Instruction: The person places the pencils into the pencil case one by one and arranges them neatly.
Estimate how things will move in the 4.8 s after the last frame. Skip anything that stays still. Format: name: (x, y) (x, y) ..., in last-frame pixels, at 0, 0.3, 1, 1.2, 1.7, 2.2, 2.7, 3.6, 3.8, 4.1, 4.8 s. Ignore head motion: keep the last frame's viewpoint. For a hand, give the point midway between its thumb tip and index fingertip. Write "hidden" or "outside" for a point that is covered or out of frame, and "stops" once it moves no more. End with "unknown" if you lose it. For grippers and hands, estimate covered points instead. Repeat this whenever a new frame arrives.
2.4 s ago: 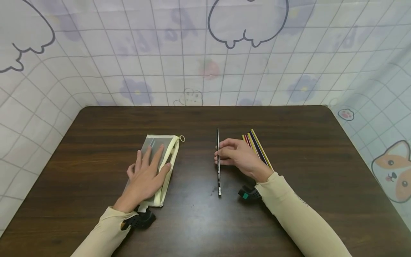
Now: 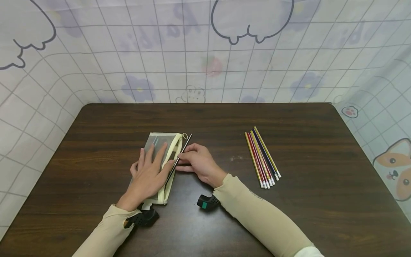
right hand: (181, 153) (175, 156) (174, 157) (174, 157) (175, 157) (189, 146) (206, 140) (242, 133) (247, 134) (252, 134) (258, 135)

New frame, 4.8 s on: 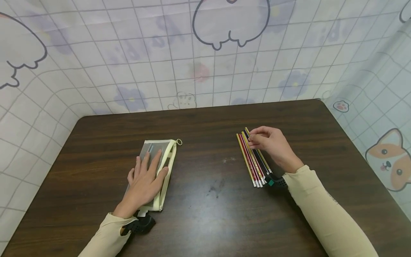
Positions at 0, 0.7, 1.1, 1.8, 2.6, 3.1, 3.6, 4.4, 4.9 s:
yellow pencil: (259, 151) (259, 151) (259, 151) (259, 151) (256, 150) (257, 149) (258, 150) (253, 150) (246, 152)
right hand: (247, 135) (252, 140) (254, 140) (253, 144) (251, 147) (253, 146) (253, 145) (247, 145) (241, 147)

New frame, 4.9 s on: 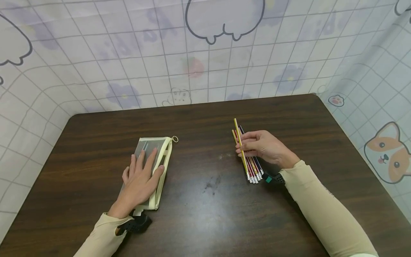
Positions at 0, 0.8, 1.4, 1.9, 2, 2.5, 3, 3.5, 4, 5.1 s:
yellow pencil: (241, 148) (226, 157) (213, 162) (198, 164) (196, 164) (186, 166) (180, 164) (174, 165) (168, 168) (162, 172)
right hand: (237, 143) (221, 150) (209, 155) (195, 157) (193, 157) (185, 159) (180, 158) (174, 159) (169, 161) (164, 165)

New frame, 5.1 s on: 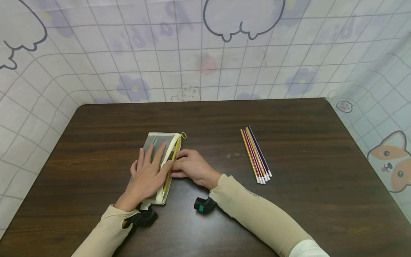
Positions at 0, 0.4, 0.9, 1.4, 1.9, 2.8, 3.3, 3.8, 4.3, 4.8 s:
right hand: (172, 161) (172, 161) (172, 160) (171, 159) (171, 158) (197, 141) (217, 133) (236, 129) (246, 127) (250, 127)

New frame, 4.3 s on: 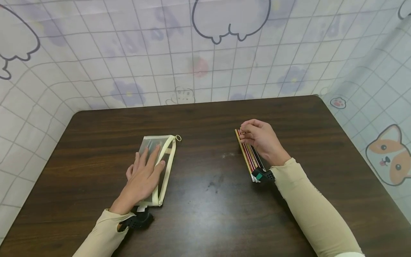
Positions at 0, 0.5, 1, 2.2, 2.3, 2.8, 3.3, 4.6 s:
right hand: (239, 127) (244, 127) (247, 127) (250, 134) (250, 134) (248, 140) (246, 143) (246, 145)

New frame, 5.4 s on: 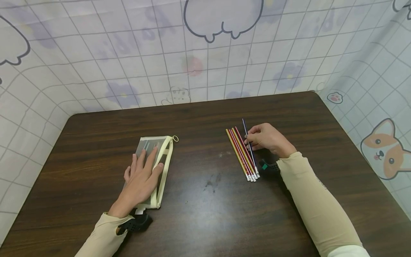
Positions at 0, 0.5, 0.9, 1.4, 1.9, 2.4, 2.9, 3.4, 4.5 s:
dark blue pencil: (250, 147) (248, 144) (244, 144) (235, 145) (226, 150) (211, 159) (197, 163) (187, 164) (167, 163)
right hand: (243, 137) (242, 136) (238, 135) (231, 137) (222, 140) (208, 149) (195, 153) (187, 155) (169, 157)

